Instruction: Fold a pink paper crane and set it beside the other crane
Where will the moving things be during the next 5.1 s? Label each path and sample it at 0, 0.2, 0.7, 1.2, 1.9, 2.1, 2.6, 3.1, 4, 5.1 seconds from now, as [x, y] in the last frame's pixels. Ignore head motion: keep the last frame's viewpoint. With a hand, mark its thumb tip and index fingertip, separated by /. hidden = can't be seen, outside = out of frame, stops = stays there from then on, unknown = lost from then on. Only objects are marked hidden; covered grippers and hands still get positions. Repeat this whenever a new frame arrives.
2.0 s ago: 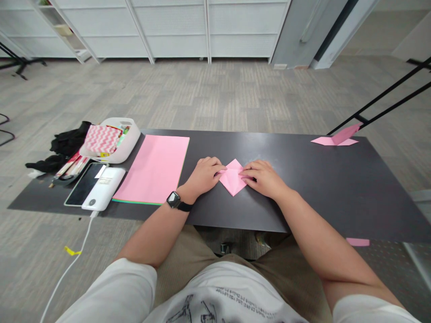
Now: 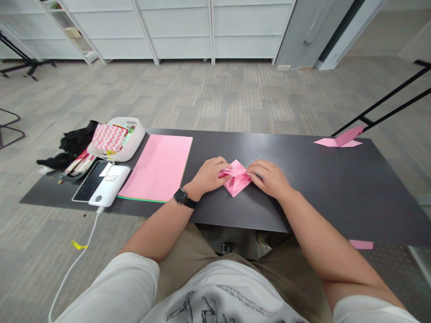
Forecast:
partly folded pink origami paper: [236, 179] [234, 180] [235, 182] [238, 179] [235, 176] [234, 182] [237, 185] [238, 176] [240, 178] [245, 177]
left hand: [228, 175]/[232, 172] [225, 173]/[229, 173] [227, 173]/[231, 174] [226, 172]/[233, 167] [231, 164]/[228, 168] [232, 164]/[232, 166] [232, 167]/[234, 166] [225, 170]/[229, 166] [227, 170]/[228, 171] [232, 167]/[239, 168]
right hand: [249, 174]/[245, 176] [246, 178]/[244, 177] [246, 180]/[241, 178] [245, 173]/[244, 174] [237, 167]/[250, 175] [235, 173]/[249, 179] [239, 161]/[237, 163] [247, 155]/[246, 158] [243, 162]/[247, 164] [247, 158]/[247, 157]

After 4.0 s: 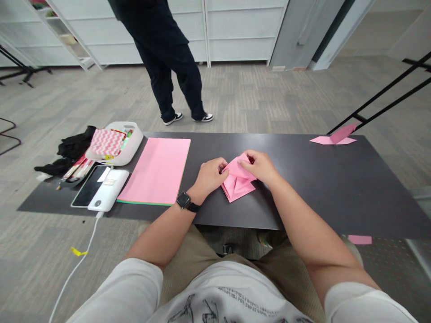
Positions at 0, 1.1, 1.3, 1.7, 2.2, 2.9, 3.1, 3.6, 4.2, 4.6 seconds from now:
partly folded pink origami paper: [238, 179] [243, 177] [243, 177] [239, 178] [235, 175] [240, 180] [242, 184] [245, 169] [240, 164] [238, 164]
left hand: [226, 171]/[227, 171] [231, 168]/[237, 169] [230, 167]/[235, 169] [228, 170]/[231, 167] [224, 168]/[225, 162] [228, 168]/[229, 168] [228, 172]/[233, 164] [228, 176]/[228, 176] [224, 180]/[223, 178] [220, 178]/[221, 180]
right hand: [240, 162]/[245, 164] [245, 158]/[244, 157] [244, 157]/[244, 158] [243, 159]/[246, 153] [240, 169]/[238, 174] [242, 167]/[235, 169] [243, 163]/[235, 168] [258, 153]/[250, 151] [241, 176]/[241, 180] [241, 176]/[241, 179]

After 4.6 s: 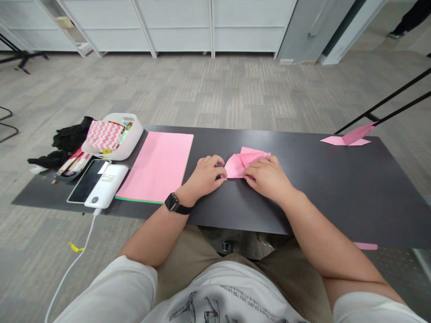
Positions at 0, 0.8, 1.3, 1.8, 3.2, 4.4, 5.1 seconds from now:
partly folded pink origami paper: [244, 163] [242, 163] [241, 163] [242, 161] [245, 161] [248, 158] [250, 157]
left hand: [224, 178]/[225, 180] [223, 175]/[222, 176] [216, 174]/[219, 176] [244, 201]/[245, 177] [242, 201]/[237, 177] [248, 190]/[245, 171] [249, 188]/[246, 170]
right hand: [246, 176]/[246, 179] [247, 172]/[243, 170] [246, 171]/[244, 171] [245, 170]/[243, 168] [250, 185]/[242, 173] [256, 179]/[247, 170] [257, 179]/[250, 170]

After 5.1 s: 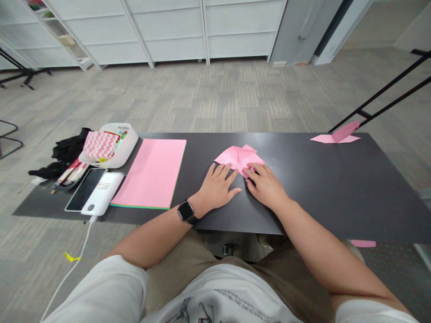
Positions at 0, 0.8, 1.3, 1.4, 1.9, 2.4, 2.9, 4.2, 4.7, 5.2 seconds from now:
partly folded pink origami paper: [240, 159] [241, 159] [242, 163] [242, 164] [242, 162] [241, 164] [237, 166] [237, 185] [238, 187] [242, 188]
left hand: [240, 189]/[238, 172] [235, 178]/[235, 164] [231, 174]/[230, 172] [232, 176]/[231, 171] [226, 167]/[227, 171] [223, 163]/[223, 165] [228, 168]/[227, 172] [227, 179]/[234, 171] [228, 181]/[236, 172] [234, 176]/[239, 168]
right hand: [249, 180]/[242, 172] [249, 180]/[243, 172] [251, 179]/[244, 171] [251, 178]/[244, 169] [252, 175]/[250, 176] [250, 174]/[247, 174] [244, 176]/[242, 176] [250, 170]/[242, 173] [244, 164]/[239, 173] [244, 166]/[238, 173]

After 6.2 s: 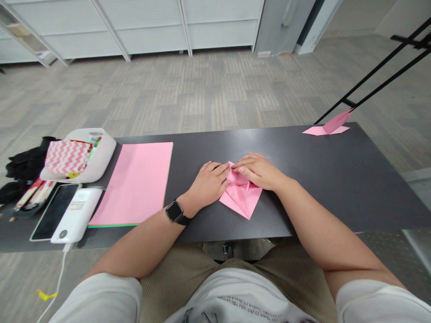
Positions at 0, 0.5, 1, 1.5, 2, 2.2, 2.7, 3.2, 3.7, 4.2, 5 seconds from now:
partly folded pink origami paper: [240, 192] [241, 192] [241, 192] [241, 191] [241, 191] [242, 192] [244, 191] [243, 190] [244, 190] [244, 190] [243, 182]
left hand: [230, 180]/[233, 170] [230, 181]/[233, 170] [230, 181]/[229, 168] [230, 181]/[229, 166] [225, 191]/[230, 183] [231, 208]/[234, 192] [234, 209]/[235, 194] [235, 196]/[235, 183] [240, 200]/[236, 184] [240, 207]/[237, 185] [238, 218]/[243, 195]

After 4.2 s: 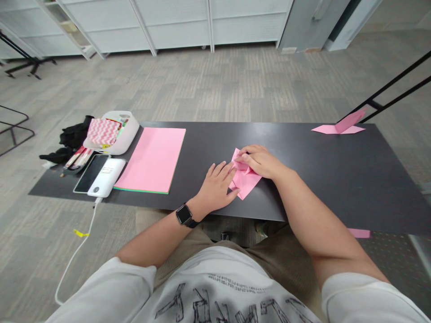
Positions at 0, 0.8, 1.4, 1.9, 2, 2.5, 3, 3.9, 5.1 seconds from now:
left hand: [238, 189]/[237, 170] [235, 198]/[242, 180] [231, 197]/[240, 179] [231, 200]/[241, 185] [231, 200]/[241, 186] [233, 203]/[243, 187] [233, 204]/[244, 187] [234, 194]/[241, 186] [235, 202]/[243, 191]

